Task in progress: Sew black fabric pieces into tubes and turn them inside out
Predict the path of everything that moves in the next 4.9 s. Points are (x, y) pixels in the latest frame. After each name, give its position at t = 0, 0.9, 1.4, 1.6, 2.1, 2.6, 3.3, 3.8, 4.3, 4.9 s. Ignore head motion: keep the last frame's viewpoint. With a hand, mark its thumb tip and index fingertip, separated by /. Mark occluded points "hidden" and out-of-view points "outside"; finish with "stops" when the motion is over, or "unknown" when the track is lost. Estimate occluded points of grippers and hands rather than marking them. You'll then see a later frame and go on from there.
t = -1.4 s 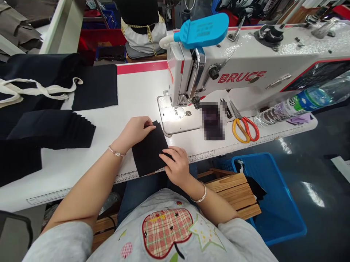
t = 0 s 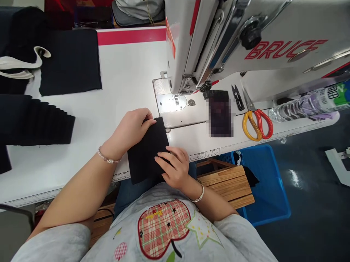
folded black fabric piece: (148, 151) (162, 142) stops
left hand: (154, 120)/(150, 123) (163, 114)/(160, 118) (164, 114)/(160, 118) (164, 114)/(161, 117) (164, 114)/(160, 118) (164, 114)/(160, 117) (164, 114)/(160, 117) (167, 113)/(170, 117) (165, 115)/(168, 111) (164, 112)/(167, 114)
right hand: (165, 165)/(154, 158) (175, 154)/(166, 151) (175, 154)/(166, 149) (176, 154)/(165, 151) (171, 157)/(164, 153) (174, 156)/(164, 151) stops

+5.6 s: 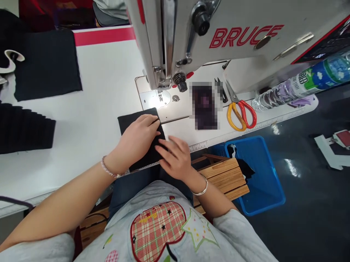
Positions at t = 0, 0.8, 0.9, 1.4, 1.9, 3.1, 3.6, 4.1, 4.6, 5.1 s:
left hand: (158, 131)/(161, 126) (164, 153)/(160, 127) (164, 154)/(160, 127) (155, 144)/(161, 130) (153, 144)/(154, 143) (151, 140)/(160, 131) (138, 114)/(138, 114) (139, 112)/(139, 115) (141, 111)/(140, 115) (144, 109)/(152, 111)
right hand: (163, 157)/(157, 147) (173, 163)/(165, 157) (172, 162)/(165, 156) (168, 158)/(163, 154) (167, 155)/(161, 152) (161, 157)/(155, 154) (162, 157)/(155, 152) (161, 157)/(154, 153) (161, 158)/(154, 153) (165, 156)/(158, 151)

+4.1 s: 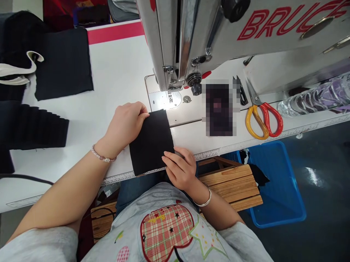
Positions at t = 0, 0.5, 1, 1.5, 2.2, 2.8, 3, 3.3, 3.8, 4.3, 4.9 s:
folded black fabric piece: (151, 143) (151, 143) (154, 142) (155, 139) (159, 132) (158, 128) stops
left hand: (147, 114)/(147, 117) (149, 113)/(148, 116) (152, 110)/(161, 113) (163, 121)/(169, 115) (168, 116)/(172, 109) (166, 112)/(173, 106) stops
right hand: (168, 163)/(161, 158) (168, 163)/(161, 158) (172, 162)/(165, 156) (173, 161)/(166, 155) (178, 152)/(170, 147) (176, 148)/(169, 143) stops

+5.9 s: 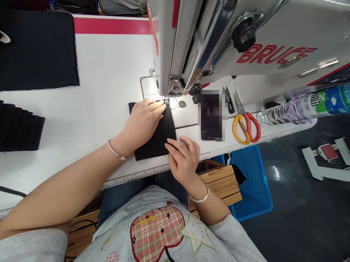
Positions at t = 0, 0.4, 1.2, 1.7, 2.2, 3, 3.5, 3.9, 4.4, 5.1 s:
left hand: (162, 115)/(167, 109) (161, 114)/(167, 111) (167, 154)/(172, 148) (165, 154)/(171, 151) (164, 155)/(172, 151) (163, 152)/(173, 145) (155, 145)/(171, 135) (155, 144)/(171, 134) (161, 145)/(173, 133) (159, 144)/(171, 135)
right hand: (171, 150)/(165, 145) (171, 149)/(164, 144) (178, 161)/(171, 157) (174, 161)/(169, 154) (174, 161)/(169, 154) (174, 161)/(170, 155) (174, 160)/(170, 153) (174, 160)/(170, 153) (174, 160)/(171, 153) (170, 160)/(167, 152)

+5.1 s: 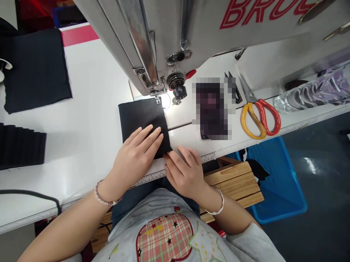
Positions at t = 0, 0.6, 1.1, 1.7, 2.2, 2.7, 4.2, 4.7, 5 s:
folded black fabric piece: (144, 130) (145, 130) (145, 130) (144, 124) (141, 115) (139, 109) (135, 102) stops
left hand: (153, 148)/(165, 137) (157, 147)/(165, 136) (157, 146)/(166, 137) (155, 139)/(164, 130) (153, 130)/(163, 124) (152, 123)/(161, 118) (154, 127)/(159, 127) stops
right hand: (167, 164)/(163, 156) (169, 164)/(166, 156) (169, 165)/(166, 156) (167, 159)/(165, 149) (164, 152)/(163, 141) (160, 146)/(161, 133) (169, 133)/(168, 126) (169, 120)/(167, 128) (171, 121)/(169, 130)

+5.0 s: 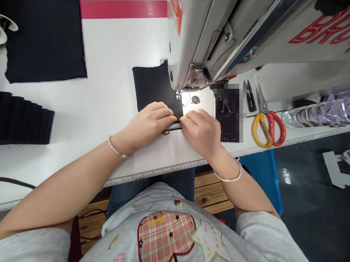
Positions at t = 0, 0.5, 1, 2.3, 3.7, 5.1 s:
folded black fabric piece: (157, 94) (157, 94) (157, 94) (153, 77) (148, 71) (136, 154)
left hand: (173, 123)/(178, 123) (176, 126)/(176, 128) (176, 128)/(178, 130) (177, 117)/(172, 116) (174, 110)/(173, 109) (121, 157)/(119, 138)
right hand: (190, 119)/(185, 127) (185, 125)/(184, 128) (187, 125)/(186, 130) (186, 109)/(186, 117) (178, 133)/(175, 123) (185, 177)/(175, 172)

